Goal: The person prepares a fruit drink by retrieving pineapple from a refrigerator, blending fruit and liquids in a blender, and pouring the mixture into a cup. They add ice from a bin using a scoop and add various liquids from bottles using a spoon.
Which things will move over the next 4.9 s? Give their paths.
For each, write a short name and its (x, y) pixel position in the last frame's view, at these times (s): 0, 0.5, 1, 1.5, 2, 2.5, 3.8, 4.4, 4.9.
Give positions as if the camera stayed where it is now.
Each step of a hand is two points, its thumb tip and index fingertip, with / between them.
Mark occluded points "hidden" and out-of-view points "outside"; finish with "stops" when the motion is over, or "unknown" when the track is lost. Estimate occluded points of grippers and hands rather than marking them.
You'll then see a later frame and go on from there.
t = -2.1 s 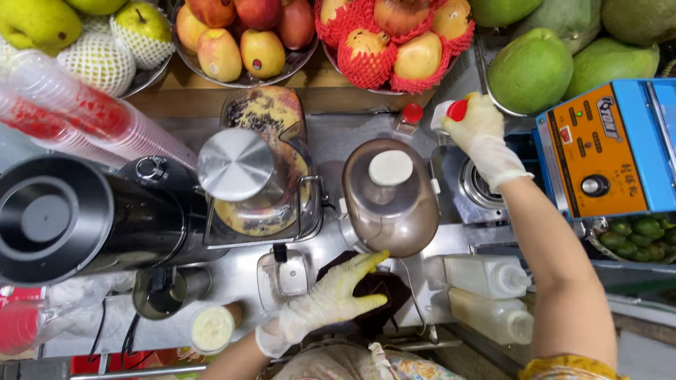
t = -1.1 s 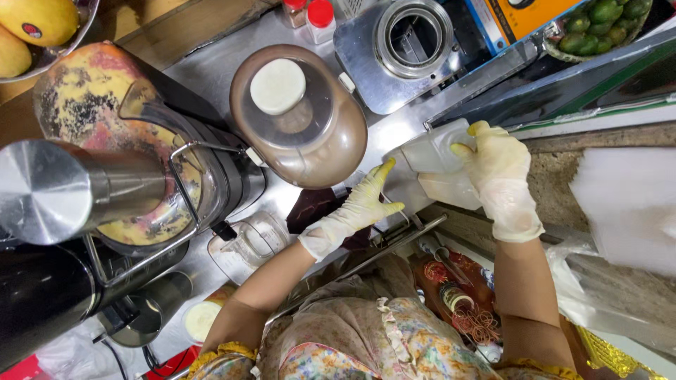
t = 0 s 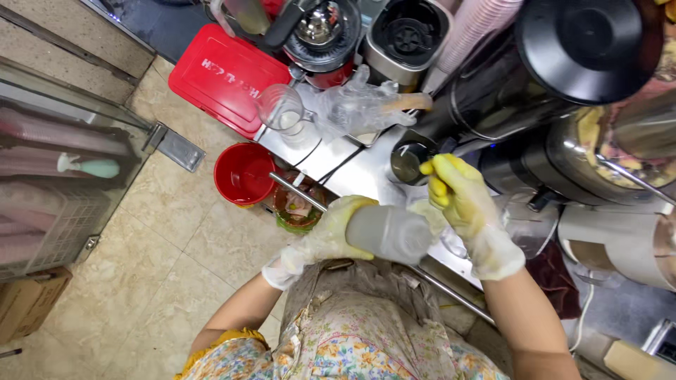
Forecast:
translucent squeeze bottle of clear syrup: (387, 232) (324, 165) (330, 130) (329, 117) (326, 124) (309, 152) (373, 174) (374, 184) (367, 179)
left hand: (369, 261)/(374, 205) (312, 181)/(314, 134) (314, 144)/(327, 111) (321, 130)/(324, 103) (318, 141)/(319, 106) (302, 168)/(304, 134) (368, 186)/(405, 166) (368, 194)/(398, 169) (364, 192)/(400, 171)
right hand: (446, 163)/(431, 171) (379, 137)/(388, 134) (378, 123)/(394, 108) (422, 111)/(435, 104) (382, 91)/(390, 83) (366, 78)/(373, 75) (477, 272)/(467, 262) (472, 273)/(466, 263) (469, 269)/(460, 259)

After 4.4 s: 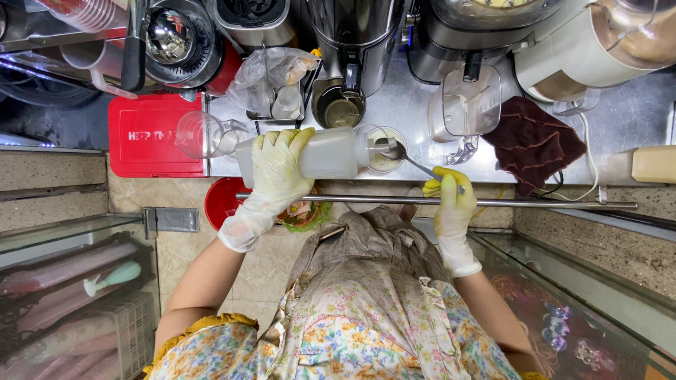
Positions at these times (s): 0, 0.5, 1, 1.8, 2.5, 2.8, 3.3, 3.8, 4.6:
translucent squeeze bottle of clear syrup: (312, 155) (301, 154) (308, 155) (307, 156) (339, 153) (341, 152) (352, 160) (358, 160) outside
metal spoon: (412, 161) (405, 163) (409, 165) (407, 164) (407, 168) (410, 170) (476, 124) (463, 107) (463, 107)
left hand: (306, 168)/(312, 130) (301, 169)/(313, 131) (304, 168)/(315, 132) (304, 169)/(318, 133) (324, 181)/(313, 137) (333, 185)/(313, 137) (345, 198)/(324, 143) (353, 199)/(334, 143) (407, 180)/(376, 128)
right hand: (446, 177)/(438, 171) (445, 175)/(434, 171) (451, 179)/(439, 175) (447, 178)/(436, 173) (427, 199)/(427, 189) (433, 195)/(431, 185) (510, 122)/(509, 119) (404, 161)/(407, 123) outside

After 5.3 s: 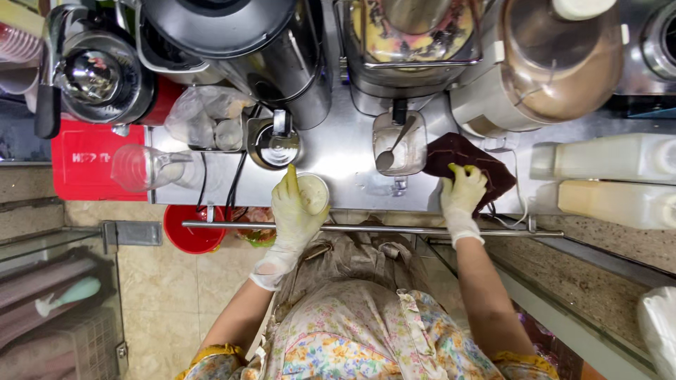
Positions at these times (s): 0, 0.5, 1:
plastic cup of frothy juice: (309, 194) (248, 217) (264, 219)
dark maroon cloth: (470, 166) (376, 217) (335, 186)
left hand: (326, 206)/(289, 168) (274, 229)/(235, 182) (284, 241)/(265, 176)
right hand: (445, 177)/(457, 161) (387, 228)/(391, 214) (350, 227)/(355, 209)

